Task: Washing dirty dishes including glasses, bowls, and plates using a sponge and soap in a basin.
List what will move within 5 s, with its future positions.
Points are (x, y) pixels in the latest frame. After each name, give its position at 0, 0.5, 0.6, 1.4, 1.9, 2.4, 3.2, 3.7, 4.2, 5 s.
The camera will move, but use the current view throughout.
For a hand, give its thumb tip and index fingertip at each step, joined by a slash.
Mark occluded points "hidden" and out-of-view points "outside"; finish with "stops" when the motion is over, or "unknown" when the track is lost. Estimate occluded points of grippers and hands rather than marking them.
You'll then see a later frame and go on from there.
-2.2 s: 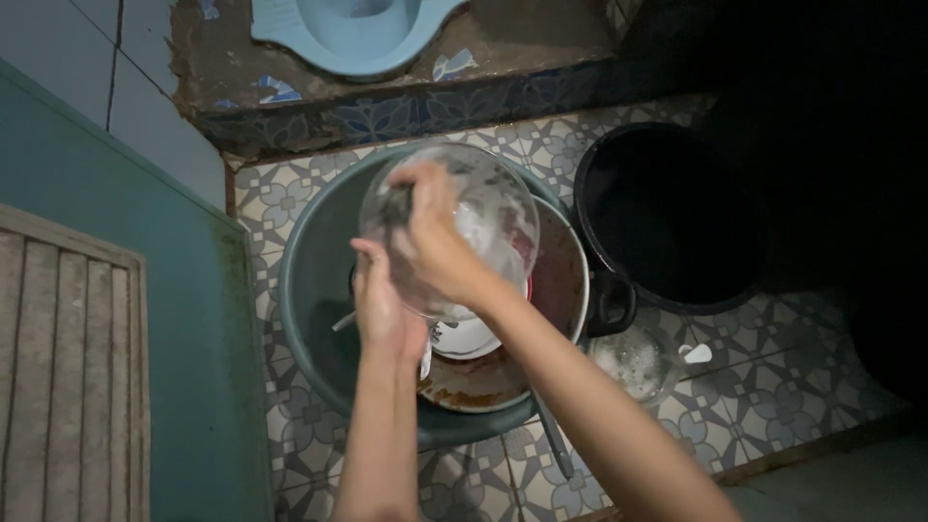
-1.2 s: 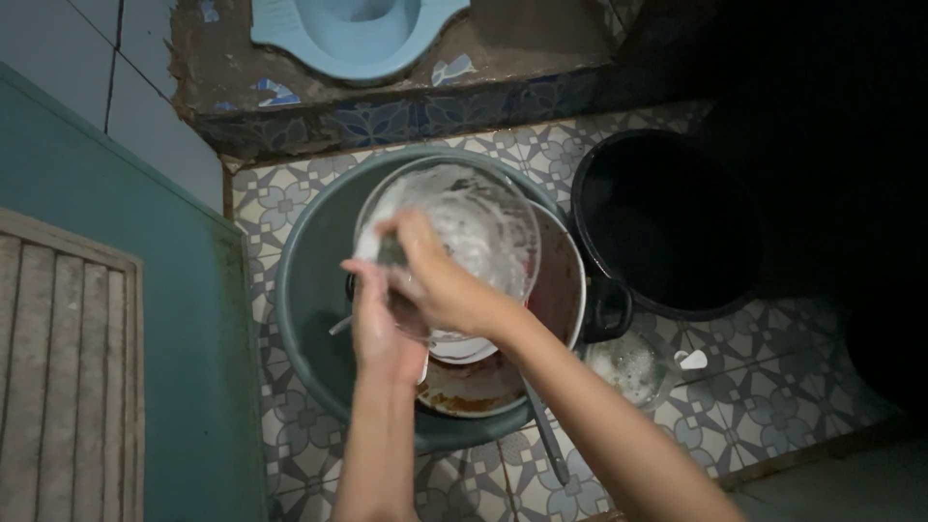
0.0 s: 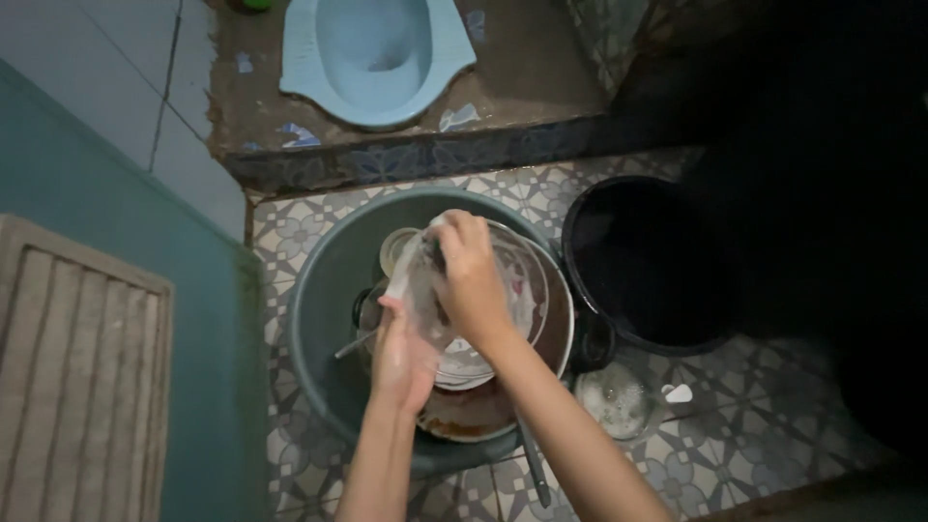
clear glass bowl: (471, 287) (471, 294) (465, 291) (469, 295) (444, 296) (438, 292) (432, 309) (446, 294) (477, 324) (489, 314)
dark green scouring sponge: (436, 254) (407, 278) (400, 276) (412, 278) (404, 315) (393, 332) (479, 277) (500, 256) (476, 261) (452, 283)
left hand: (385, 296)/(422, 274) (385, 297)/(416, 276) (383, 296)/(414, 277) (382, 292)/(419, 275) (366, 288)/(403, 271) (343, 293)/(380, 280) (360, 303)/(375, 285) (386, 310)/(396, 291) (433, 322)/(419, 279) (436, 333)/(426, 286)
right hand: (426, 279)/(424, 240) (402, 293)/(410, 243) (397, 291)/(403, 240) (410, 277)/(410, 250) (415, 325)/(399, 295) (385, 350)/(380, 322) (468, 308)/(469, 301) (499, 266)/(507, 229) (487, 269)/(477, 246) (436, 287)/(445, 265)

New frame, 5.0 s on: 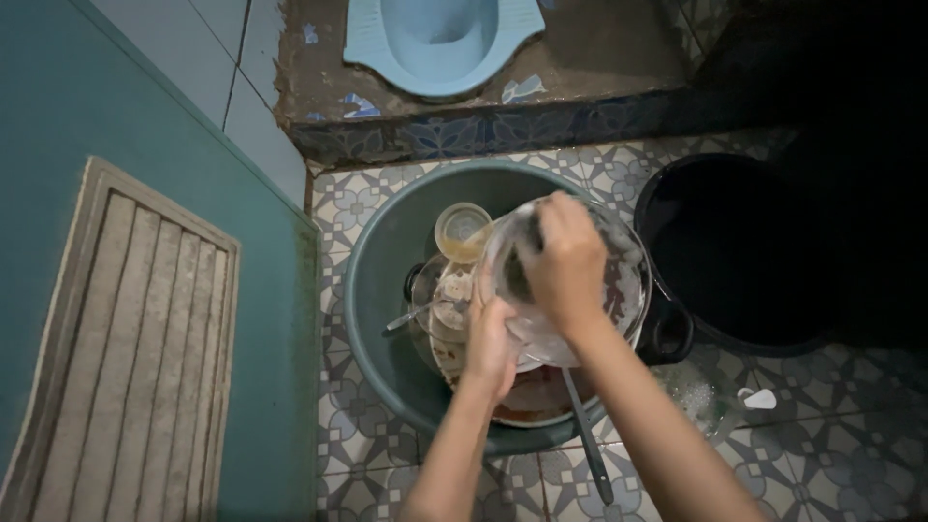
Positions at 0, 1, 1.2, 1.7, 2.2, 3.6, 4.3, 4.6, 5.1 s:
clear glass bowl: (563, 283) (568, 271) (572, 273) (578, 276) (575, 276) (575, 279) (564, 275) (548, 267) (554, 278)
dark green scouring sponge: (528, 244) (517, 260) (505, 267) (512, 260) (519, 262) (533, 258) (552, 252) (558, 259) (563, 261)
left hand: (504, 299)/(494, 249) (506, 297)/(492, 239) (508, 291)/(497, 241) (514, 296)/(507, 245) (510, 300)/(499, 248) (516, 306)/(494, 249) (518, 314)/(499, 247) (504, 312)/(482, 245) (503, 317)/(481, 246)
right hand: (510, 248)/(522, 223) (518, 253)/(528, 224) (516, 249)/(528, 229) (523, 244)/(538, 228) (530, 242)/(545, 239) (561, 223)/(584, 233) (579, 219)/(599, 237) (589, 220)/(609, 236) (601, 225)/(620, 243)

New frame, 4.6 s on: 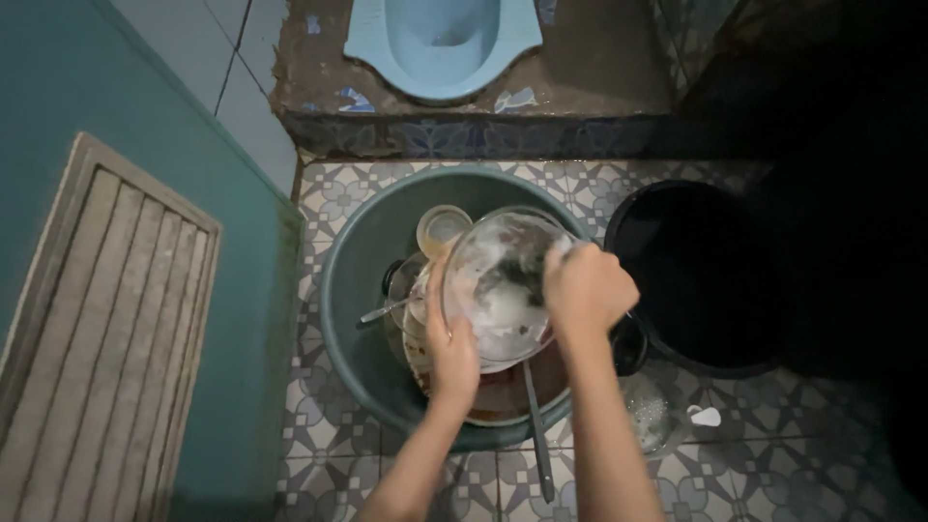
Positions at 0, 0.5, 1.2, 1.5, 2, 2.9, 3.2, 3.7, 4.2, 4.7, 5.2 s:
clear glass bowl: (509, 286) (513, 297) (503, 291) (504, 284) (504, 287) (504, 284) (513, 293) (534, 313) (541, 325) (551, 309) (550, 312)
dark green scouring sponge: (522, 278) (526, 280) (521, 290) (518, 286) (527, 273) (531, 324) (549, 330) (568, 303) (541, 284) (528, 270) (498, 290)
left hand: (464, 324)/(449, 259) (462, 329)/(447, 261) (455, 323)/(447, 257) (453, 319)/(448, 252) (454, 314)/(445, 248) (455, 277)/(446, 247) (468, 284)/(458, 250) (479, 314)/(487, 260) (491, 317)/(504, 273) stops
right hand: (552, 244)/(571, 261) (563, 250)/(581, 269) (555, 266)/(575, 280) (549, 262)/(570, 275) (548, 252)/(570, 267) (539, 279)/(570, 281) (556, 275)/(575, 287) (543, 248)/(568, 248) (520, 260)/(531, 255) (514, 270)/(550, 236) (505, 294)/(513, 256)

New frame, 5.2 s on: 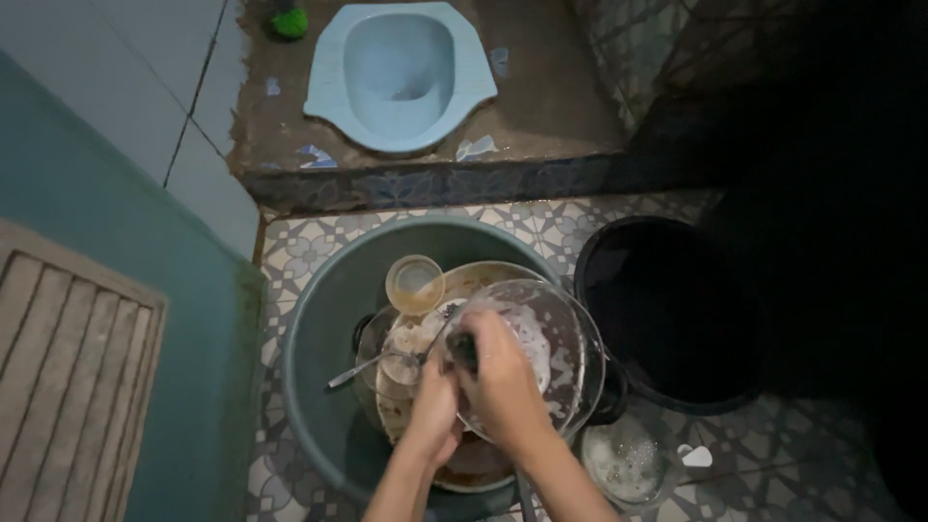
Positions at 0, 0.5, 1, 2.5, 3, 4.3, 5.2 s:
clear glass bowl: (522, 362) (519, 364) (518, 354) (542, 351) (540, 350) (526, 338) (537, 342)
dark green scouring sponge: (464, 349) (486, 355) (458, 351) (504, 326) (501, 334) (500, 323) (493, 339)
left hand: (463, 369)/(465, 327) (462, 372)/(459, 321) (455, 361)/(453, 325) (488, 358)/(479, 318) (488, 374)/(479, 311) (477, 366)/(470, 302) (478, 358)/(470, 303)
right hand: (471, 352)/(475, 313) (476, 362)/(488, 325) (465, 345)/(465, 323) (502, 344)/(502, 299) (500, 338)/(502, 305) (487, 317)/(486, 296) (492, 323)/(495, 303)

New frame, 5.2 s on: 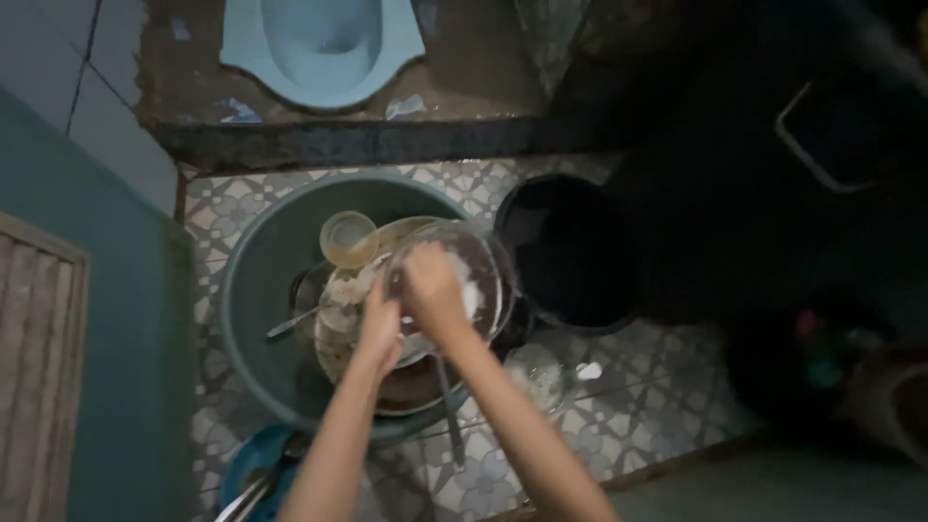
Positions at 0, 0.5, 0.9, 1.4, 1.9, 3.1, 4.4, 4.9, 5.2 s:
clear glass bowl: (451, 286) (454, 298) (432, 296) (411, 288) (389, 267) (369, 268) (414, 293) (417, 287) (404, 253)
dark green scouring sponge: (415, 283) (425, 284) (407, 299) (417, 300) (399, 265) (379, 267) (376, 300) (397, 299) (408, 269)
left hand: (405, 300)/(397, 258) (403, 313)/(399, 265) (392, 318)/(382, 264) (363, 291)/(375, 267) (342, 305)/(328, 251) (328, 298)/(308, 245) (377, 311)/(371, 273) (387, 320)/(365, 272) (393, 298)/(330, 245)
right hand: (414, 270)/(415, 255) (415, 275)/(417, 257) (421, 293)/(426, 260) (368, 332)/(359, 297) (403, 354)/(398, 329) (401, 360)/(392, 331) (393, 309)/(384, 277) (404, 287)/(399, 265) (417, 252)/(404, 242)

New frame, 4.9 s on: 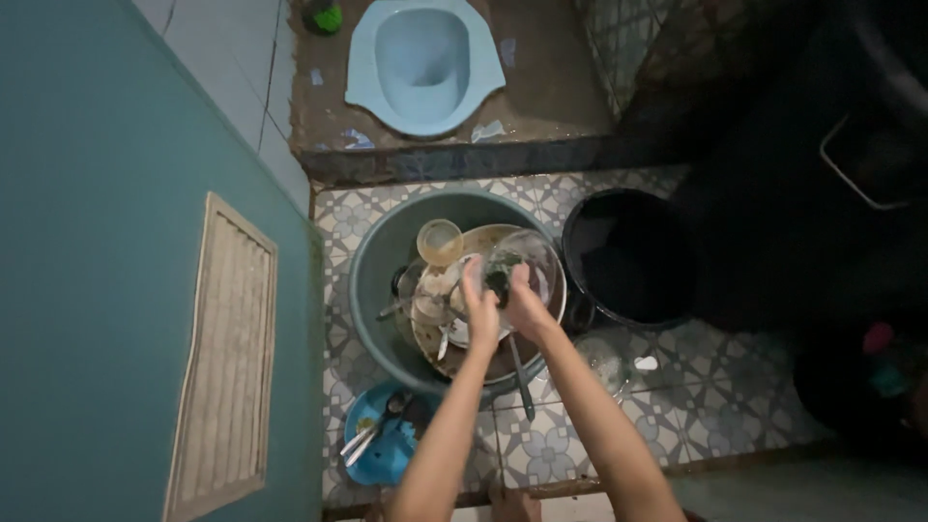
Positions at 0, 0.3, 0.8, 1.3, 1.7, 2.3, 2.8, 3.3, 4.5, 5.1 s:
clear glass bowl: (516, 273) (511, 244) (492, 254) (483, 286) (492, 287) (505, 288) (520, 268) (571, 280) (529, 259) (531, 269)
dark green scouring sponge: (500, 281) (513, 257) (528, 263) (499, 244) (457, 276) (508, 237) (584, 273) (614, 364) (603, 363) (603, 363)
left hand: (493, 296)/(479, 259) (504, 274)/(464, 236) (440, 260)/(454, 251) (466, 272)/(471, 273) (438, 271)/(462, 261) (460, 266)/(472, 267) (493, 239)/(507, 245) (559, 254)/(565, 259) (534, 241)/(534, 241) (535, 288)/(535, 284)
right hand: (507, 272)/(502, 256) (520, 244)/(510, 238) (529, 232)/(513, 234) (490, 229)/(487, 229) (452, 289)/(449, 274) (502, 233)/(497, 225) (587, 278)/(592, 263) (623, 346)/(614, 345) (554, 222)/(536, 231) (649, 278)/(636, 273)

